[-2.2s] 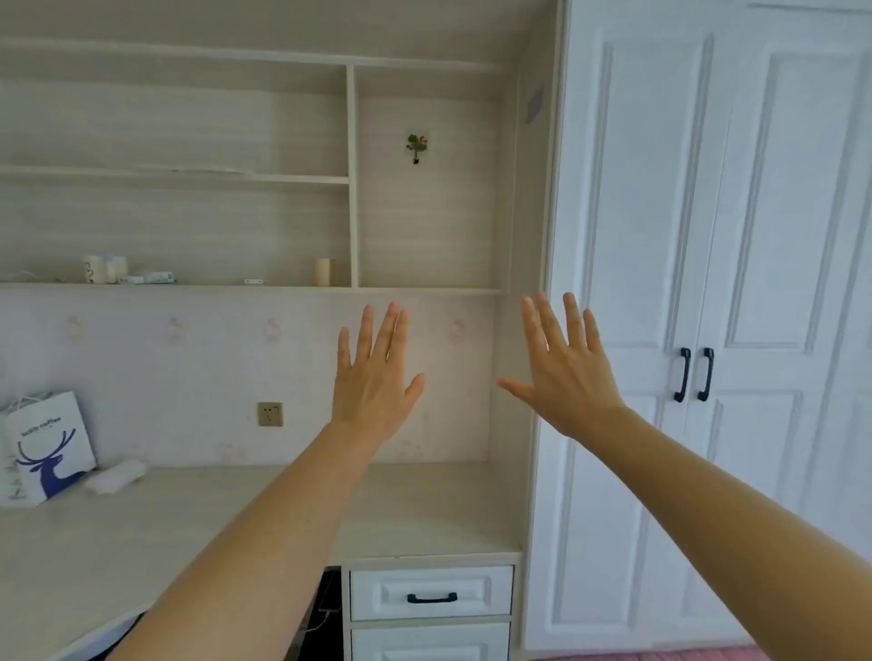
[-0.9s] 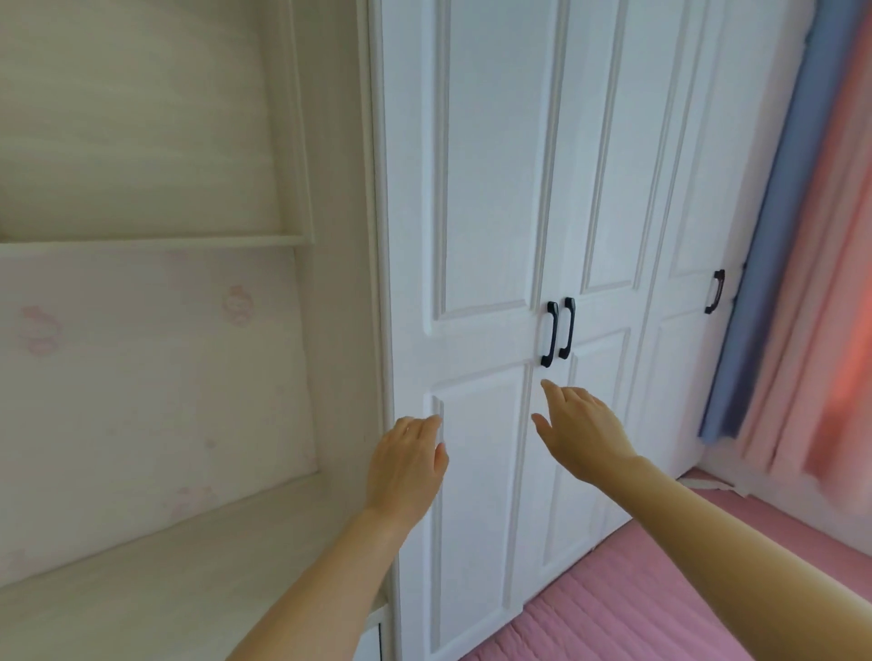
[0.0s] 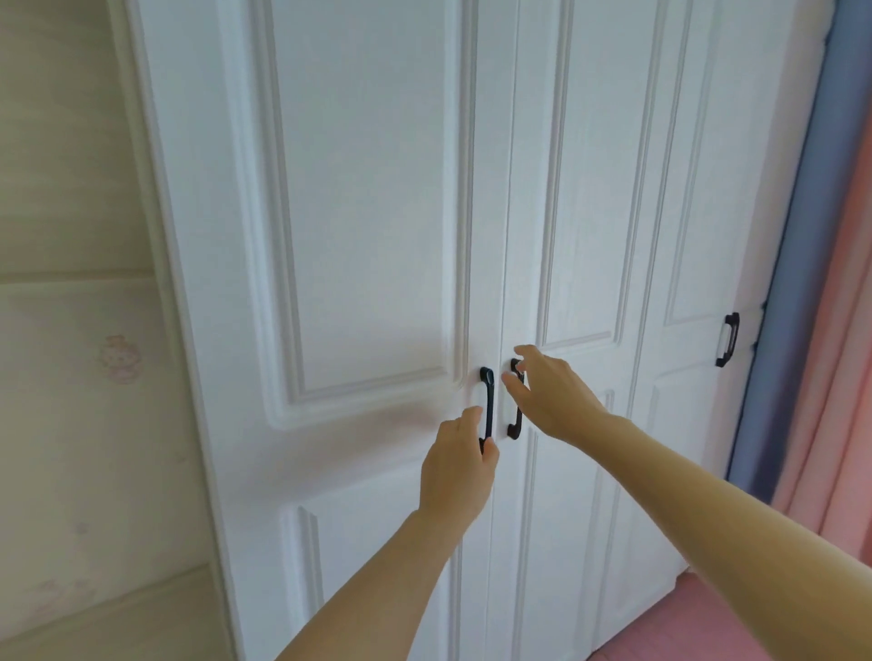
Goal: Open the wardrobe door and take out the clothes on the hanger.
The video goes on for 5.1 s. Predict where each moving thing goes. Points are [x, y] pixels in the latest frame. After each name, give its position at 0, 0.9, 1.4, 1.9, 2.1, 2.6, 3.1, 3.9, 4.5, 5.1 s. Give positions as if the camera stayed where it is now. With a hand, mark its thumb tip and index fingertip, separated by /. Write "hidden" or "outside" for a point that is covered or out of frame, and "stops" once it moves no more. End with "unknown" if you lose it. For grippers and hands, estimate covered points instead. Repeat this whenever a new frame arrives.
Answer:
white wardrobe door: [361, 354] [361, 362] [391, 401] [374, 466] [350, 491] [255, 487] [203, 488] [13, 364] stops
left hand: [488, 434]/[480, 403] [515, 439]/[514, 423] [552, 524]/[557, 515] outside outside unknown
right hand: [509, 370]/[520, 361] [514, 323]/[516, 315] [572, 371]/[580, 362] [556, 547]/[588, 461] outside/[514, 553] unknown

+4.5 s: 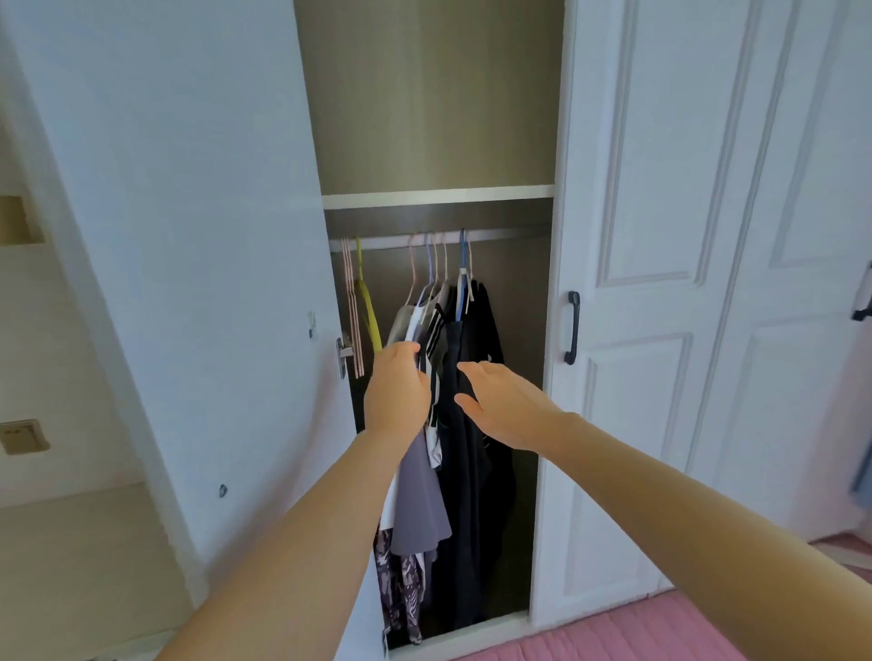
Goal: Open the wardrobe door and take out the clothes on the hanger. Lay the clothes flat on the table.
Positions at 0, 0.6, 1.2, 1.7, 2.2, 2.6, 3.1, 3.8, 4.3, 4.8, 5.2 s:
camouflage jacket on hanger: [398, 559] [398, 559] [418, 414] [440, 393] [433, 378] [429, 404] [463, 470] outside outside outside hidden
white shirt on hanger: [391, 497] [391, 497] [442, 386] [481, 381] [470, 360] [473, 382] [531, 453] outside hidden hidden hidden
left hand: [415, 366]/[415, 341] [396, 346]/[396, 338] [422, 333]/[418, 329] [432, 308]/[428, 304] [428, 286]/[427, 282] [427, 303]/[426, 308] [438, 333]/[443, 338] [509, 426]/[516, 435] outside/[548, 630] outside unknown
right hand: [457, 391]/[460, 358] [410, 324]/[423, 308] [445, 335]/[448, 310] [458, 320]/[460, 306] [455, 295]/[454, 288] [466, 319]/[459, 314] [497, 358]/[483, 356] [631, 477]/[594, 463] outside unknown

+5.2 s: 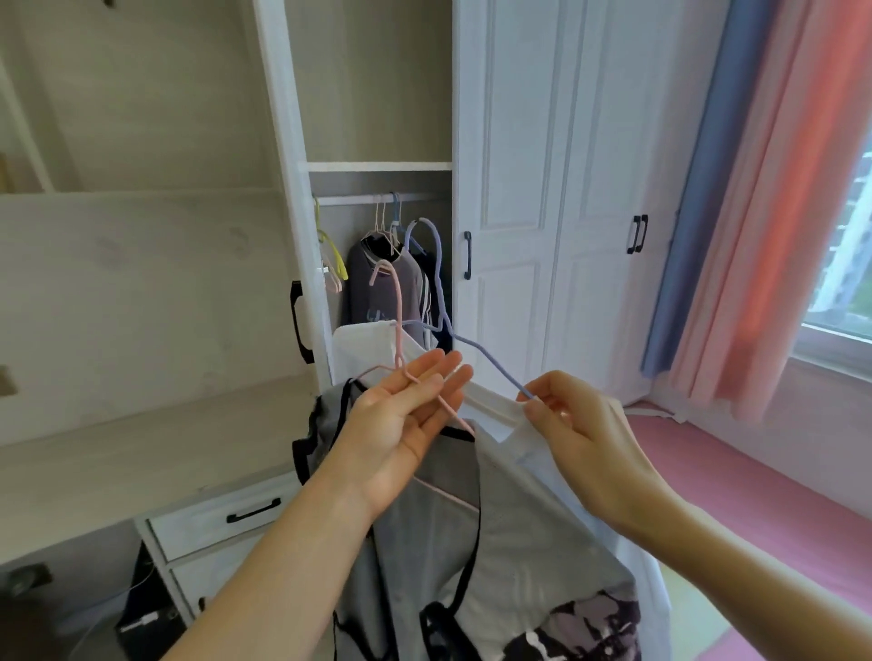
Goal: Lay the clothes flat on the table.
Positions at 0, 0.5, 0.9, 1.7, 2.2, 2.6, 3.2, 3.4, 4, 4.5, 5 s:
camouflage jacket on hanger: [463, 559] outside outside outside outside outside outside outside outside outside outside
white shirt on hanger: [586, 518] outside outside outside outside outside outside outside outside outside hidden
left hand: [443, 379]/[449, 353] [421, 455]/[420, 417] [242, 527]/[263, 466] outside outside outside outside outside outside outside outside
right hand: [530, 393]/[515, 407] [543, 497]/[529, 517] [373, 568]/[366, 596] outside outside outside outside outside outside outside outside

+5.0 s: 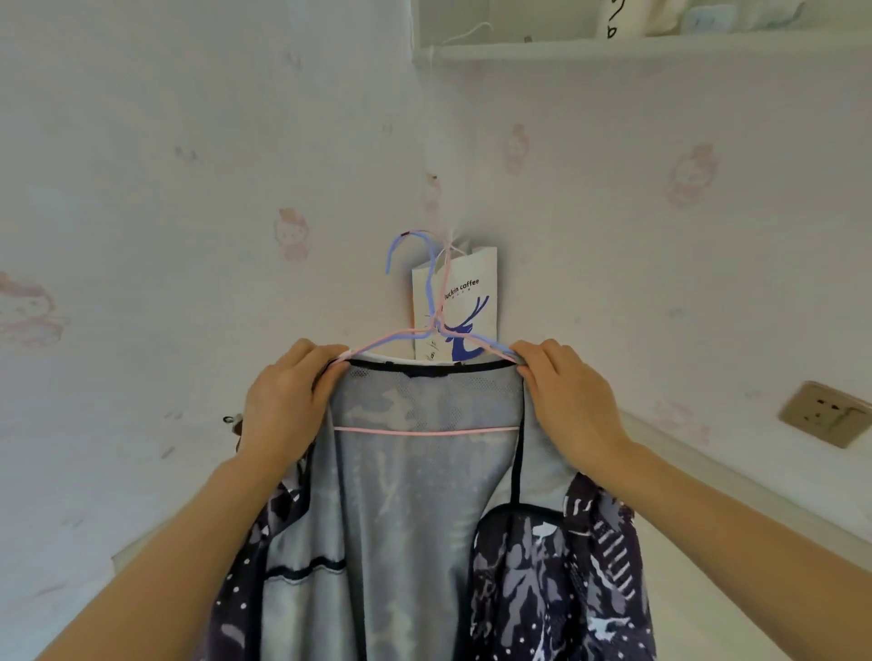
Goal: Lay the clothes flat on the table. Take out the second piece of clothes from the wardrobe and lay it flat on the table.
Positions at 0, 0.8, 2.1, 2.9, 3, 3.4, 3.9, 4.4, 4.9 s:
camouflage jacket on hanger: [429, 525] [439, 534] [429, 531] [409, 573] stops
left hand: [339, 360]/[343, 352] [385, 402]/[378, 411] [380, 403]/[374, 395] [402, 485]/[400, 473] [402, 512]/[402, 492] [395, 616]/[398, 584] outside outside unknown
right hand: [522, 368]/[516, 353] [487, 416]/[478, 400] [463, 400]/[465, 387] [463, 482]/[470, 457] [462, 504]/[472, 474] outside/[492, 631] outside outside unknown

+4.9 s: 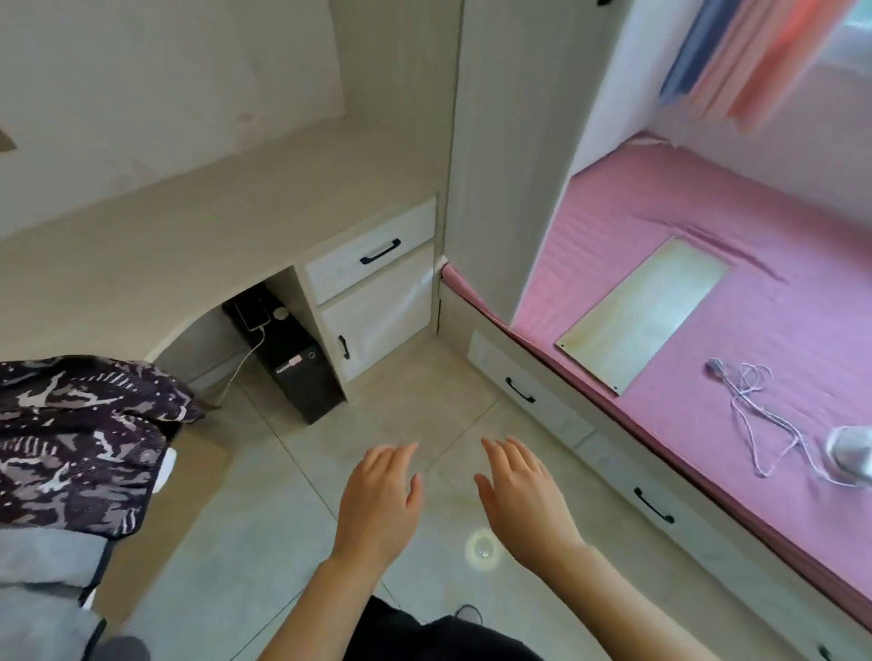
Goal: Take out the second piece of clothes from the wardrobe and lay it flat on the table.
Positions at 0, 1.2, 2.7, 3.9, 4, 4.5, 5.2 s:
left hand: [418, 469]/[414, 438] [605, 245]/[610, 230] outside outside outside outside outside
right hand: [475, 491]/[489, 454] [642, 283]/[657, 265] outside outside outside outside outside

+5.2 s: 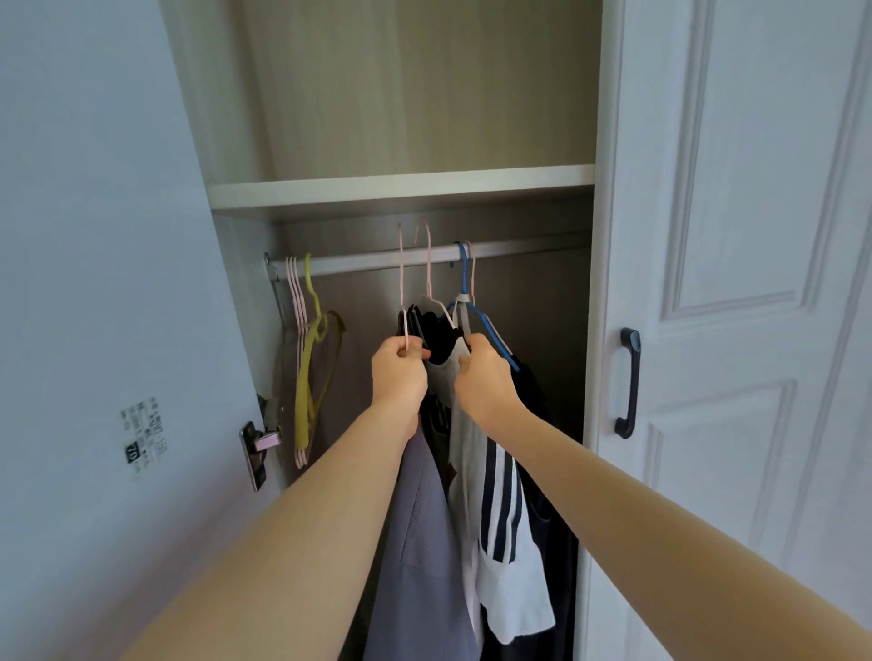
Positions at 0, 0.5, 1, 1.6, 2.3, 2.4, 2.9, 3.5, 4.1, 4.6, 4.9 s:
purple T-shirt on hanger: [416, 545] outside hidden hidden hidden hidden hidden hidden hidden hidden hidden
white striped T-shirt on hanger: [493, 497] outside outside hidden hidden hidden hidden hidden hidden hidden hidden
left hand: [413, 344]/[423, 338] [422, 421]/[436, 411] outside unknown
right hand: [465, 366]/[461, 349] [505, 445]/[488, 427] outside unknown

